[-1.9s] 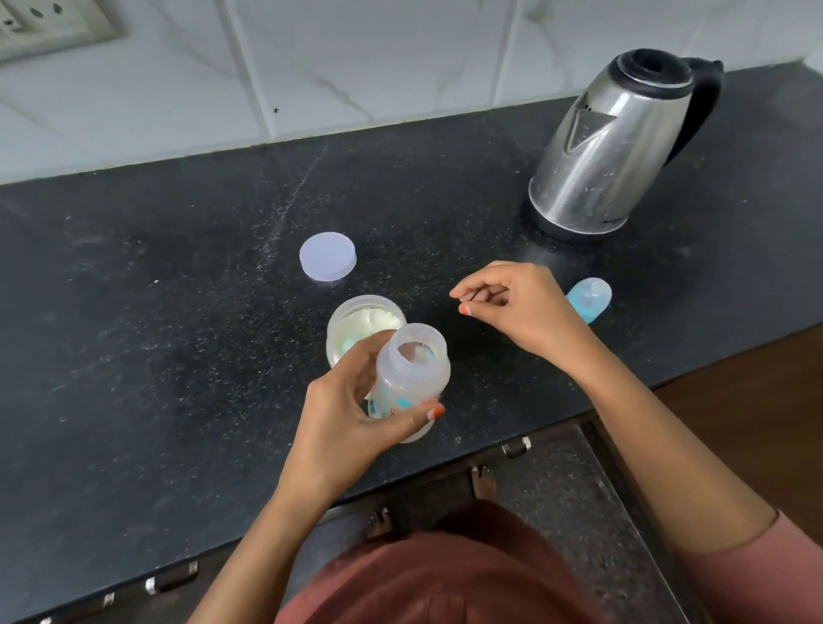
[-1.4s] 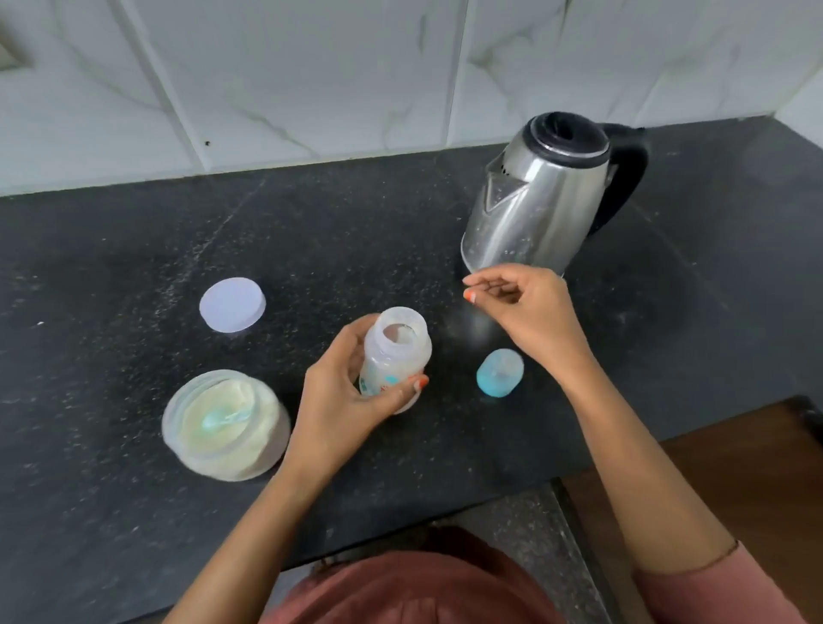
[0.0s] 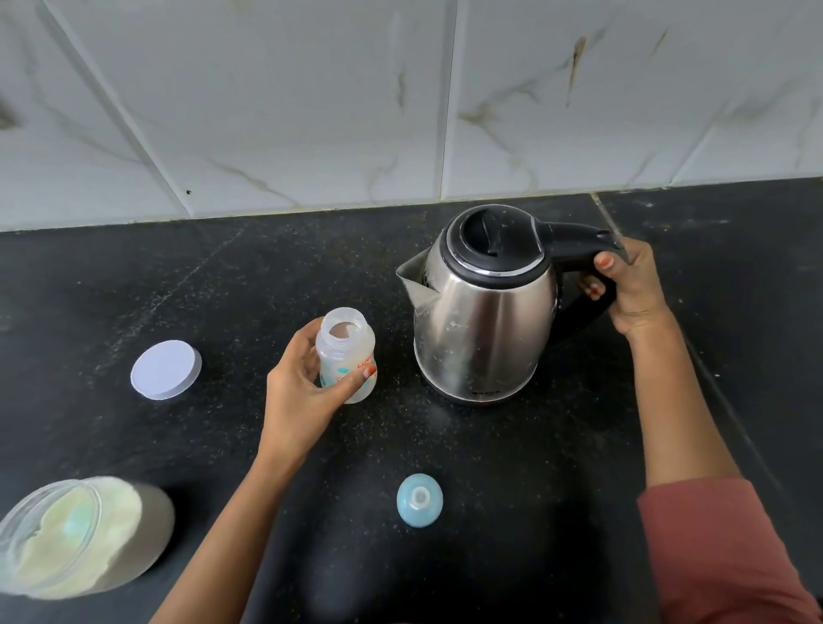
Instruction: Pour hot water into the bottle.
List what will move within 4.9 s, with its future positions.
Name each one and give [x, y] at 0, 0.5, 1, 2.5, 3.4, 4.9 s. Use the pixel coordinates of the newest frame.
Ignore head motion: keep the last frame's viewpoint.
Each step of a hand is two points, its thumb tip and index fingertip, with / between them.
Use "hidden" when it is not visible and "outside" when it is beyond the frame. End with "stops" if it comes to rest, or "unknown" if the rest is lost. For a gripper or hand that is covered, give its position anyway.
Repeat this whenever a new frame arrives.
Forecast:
clear baby bottle with teal print: [346, 356] [308, 365] [305, 362] [311, 361] stops
steel electric kettle with black handle: [491, 306] [451, 311] [443, 326] [429, 326] [431, 326] [451, 320]
left hand: [373, 373]/[339, 320] [338, 376]/[301, 334] [332, 379]/[303, 336] [337, 381]/[307, 338] [338, 383]/[310, 341] [342, 385]/[314, 341]
right hand: [607, 239]/[577, 249] [513, 236]/[505, 234] [445, 260]/[448, 229] [398, 245]/[406, 220] [396, 242]/[402, 215] [426, 245]/[420, 208]

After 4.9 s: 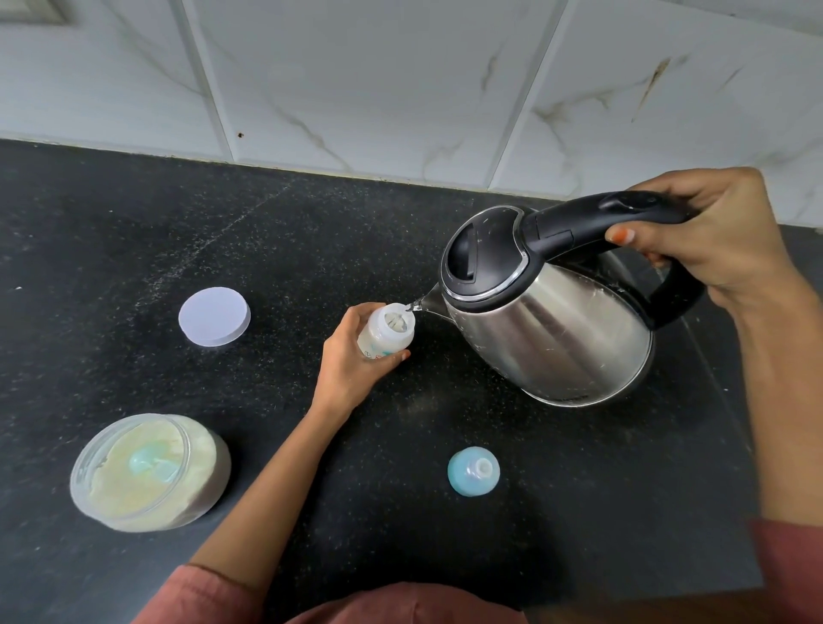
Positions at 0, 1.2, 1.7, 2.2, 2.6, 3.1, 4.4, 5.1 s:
clear baby bottle with teal print: [386, 332] [384, 333] [386, 332] [387, 333] [387, 334] [387, 333] [417, 339] [424, 335]
steel electric kettle with black handle: [549, 306] [549, 311] [551, 311] [555, 309] [554, 309] [552, 312] [614, 293] [606, 285]
left hand: [410, 355]/[386, 309] [408, 355]/[384, 310] [409, 355]/[386, 310] [410, 356]/[387, 309] [411, 357]/[387, 311] [412, 357]/[388, 310] [439, 356]/[415, 310] [447, 353]/[419, 306]
right hand: [594, 230]/[616, 195] [625, 219]/[604, 194] [613, 235]/[615, 195] [620, 224]/[615, 191] [632, 218]/[616, 191] [613, 235]/[619, 197] [755, 251]/[746, 229] [750, 253]/[727, 244]

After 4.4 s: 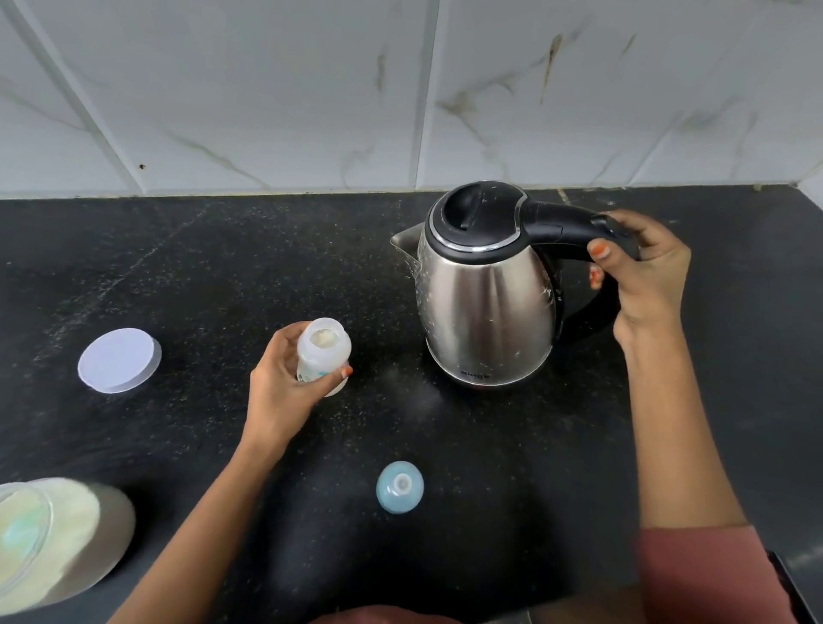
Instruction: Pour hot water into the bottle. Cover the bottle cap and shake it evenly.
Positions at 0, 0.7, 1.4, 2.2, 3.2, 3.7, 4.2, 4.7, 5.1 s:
clear baby bottle with teal print: [323, 356] [331, 351] [335, 362] [317, 479] [301, 490] stops
blue bottle cap with clear cover: [400, 486] [400, 486] [400, 486] [400, 486] [323, 461] [305, 468] [307, 470] [308, 463] [307, 463]
left hand: [349, 372]/[317, 326] [358, 367]/[322, 322] [362, 378]/[330, 332] [350, 495]/[311, 447] [337, 506]/[305, 452] stops
right hand: [607, 226]/[606, 204] [627, 226]/[613, 218] [606, 229]/[591, 224] [382, 521]/[392, 452] [301, 498]/[314, 411] [276, 506]/[297, 419] [287, 509]/[296, 420] [270, 527]/[317, 411] [295, 511]/[309, 436]

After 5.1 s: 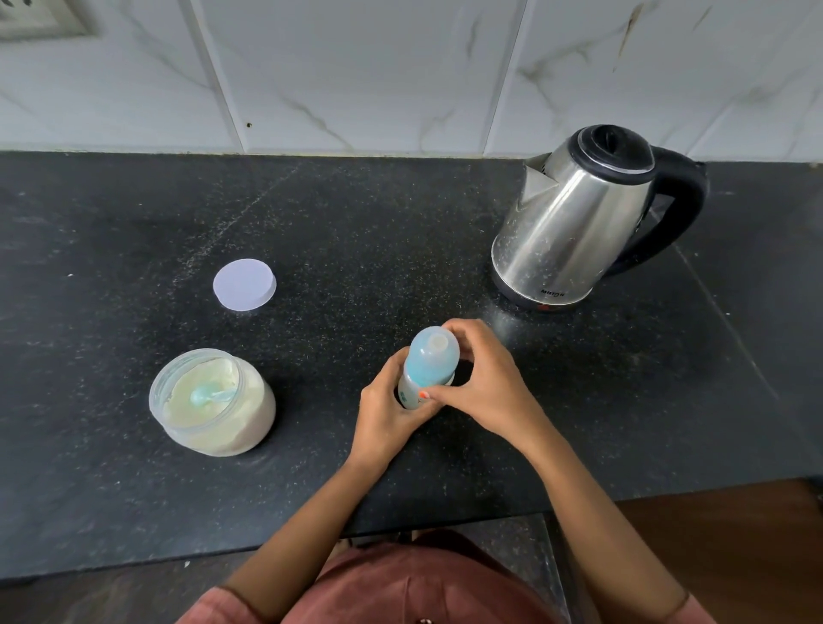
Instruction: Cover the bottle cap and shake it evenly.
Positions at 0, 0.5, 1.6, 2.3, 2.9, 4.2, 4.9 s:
right hand: [420, 394]/[435, 332] [419, 394]/[433, 332] [415, 393]/[429, 334] [403, 393]/[431, 333] [409, 387]/[426, 333] [425, 392]/[418, 326] [410, 385]/[428, 331]

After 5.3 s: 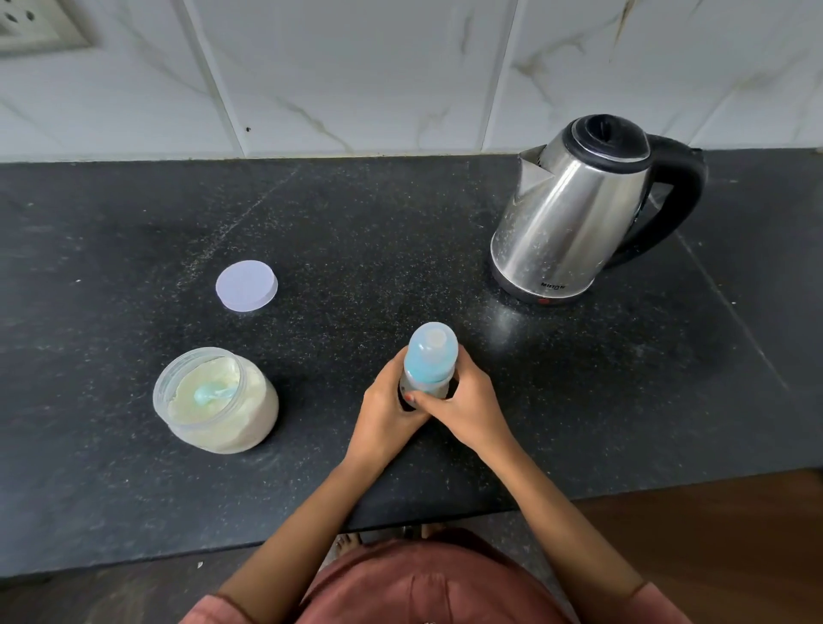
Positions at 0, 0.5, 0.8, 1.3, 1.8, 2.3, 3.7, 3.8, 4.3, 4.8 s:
clear baby bottle with teal print: [423, 383] [472, 349] [483, 363] [469, 390] [515, 346] [470, 392] [454, 384] [447, 400] [507, 342] [459, 395]
blue bottle cap with clear cover: [431, 351] [519, 306] [531, 319] [510, 331] [572, 321] [513, 329] [496, 326] [481, 335] [568, 313] [496, 330]
left hand: [437, 397]/[423, 344] [395, 379]/[380, 334] [377, 355]/[363, 330] stops
right hand: [406, 398]/[425, 340] [460, 341]/[481, 320] [486, 344]/[489, 335] [469, 378]/[471, 352] [524, 329]/[522, 319] [464, 382]/[468, 354] [451, 369]/[452, 347] [437, 394]/[439, 362] [515, 315]/[509, 308] [445, 377]/[452, 355]

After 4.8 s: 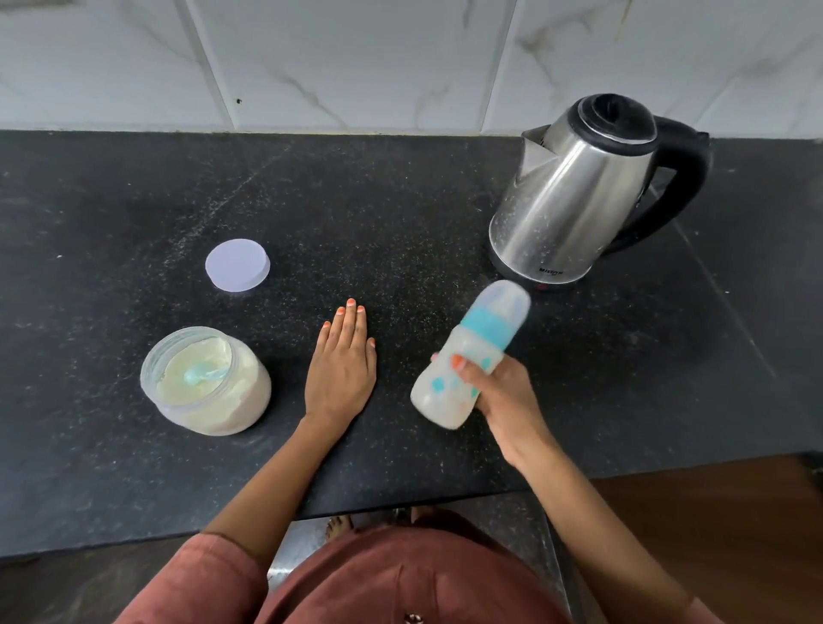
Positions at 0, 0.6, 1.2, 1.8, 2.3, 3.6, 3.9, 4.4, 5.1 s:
clear baby bottle with teal print: [457, 378] [488, 339] [477, 355] [455, 383] [484, 346] [446, 384] [464, 367] [453, 388] [438, 404]
blue bottle cap with clear cover: [496, 314] [549, 301] [526, 302] [490, 321] [540, 303] [479, 317] [507, 306] [487, 322] [464, 336]
right hand: [444, 360]/[450, 339] [487, 321]/[493, 308] [475, 326]/[476, 317] [439, 367]/[446, 349] [485, 323]/[489, 311] [423, 375]/[431, 350] [449, 347]/[458, 333] [435, 373]/[444, 349] [415, 395]/[425, 368]

